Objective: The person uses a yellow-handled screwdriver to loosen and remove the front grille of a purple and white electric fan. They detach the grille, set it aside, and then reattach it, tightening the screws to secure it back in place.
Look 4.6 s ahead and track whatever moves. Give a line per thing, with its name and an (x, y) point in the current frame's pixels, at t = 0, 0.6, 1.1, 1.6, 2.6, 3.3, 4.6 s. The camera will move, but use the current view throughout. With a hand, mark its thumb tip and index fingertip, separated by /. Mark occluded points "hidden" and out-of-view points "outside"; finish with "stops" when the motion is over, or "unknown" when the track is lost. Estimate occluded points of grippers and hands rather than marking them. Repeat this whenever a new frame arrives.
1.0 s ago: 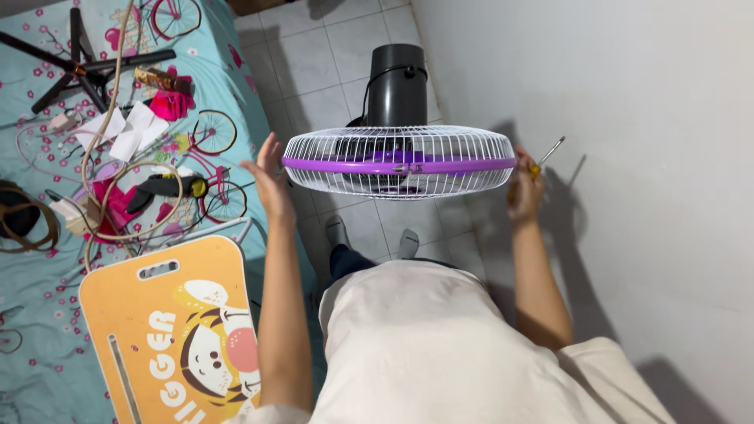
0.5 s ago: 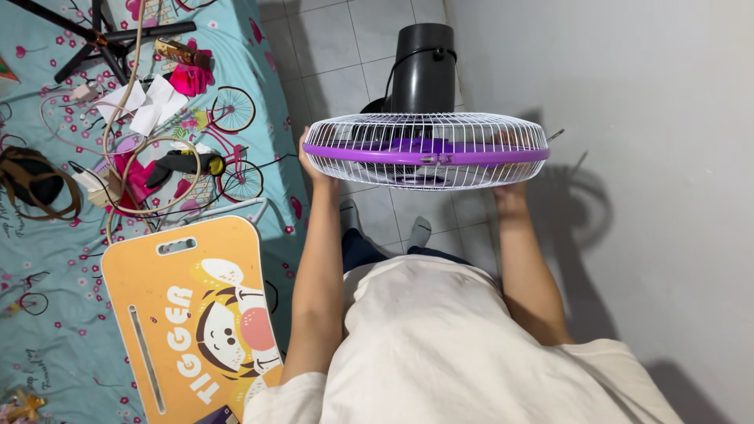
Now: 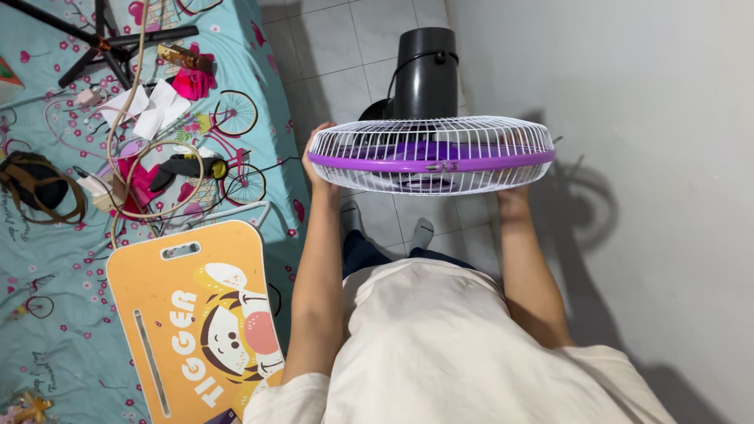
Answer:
yellow-handled screwdriver: (554, 143) hidden hidden (498, 175) outside (161, 412) (227, 402)
left hand: (314, 138)/(327, 127) (404, 146)/(418, 142) (400, 137)/(413, 133) (275, 214)/(271, 195) (302, 353)/(302, 344) (282, 344)/(287, 333) (324, 267)/(346, 273)
right hand: (521, 145)/(512, 137) (479, 149)/(471, 142) (482, 152)/(474, 143) (493, 172)/(482, 160) (269, 330)/(262, 322) (247, 323)/(226, 311) (550, 239)/(515, 220)

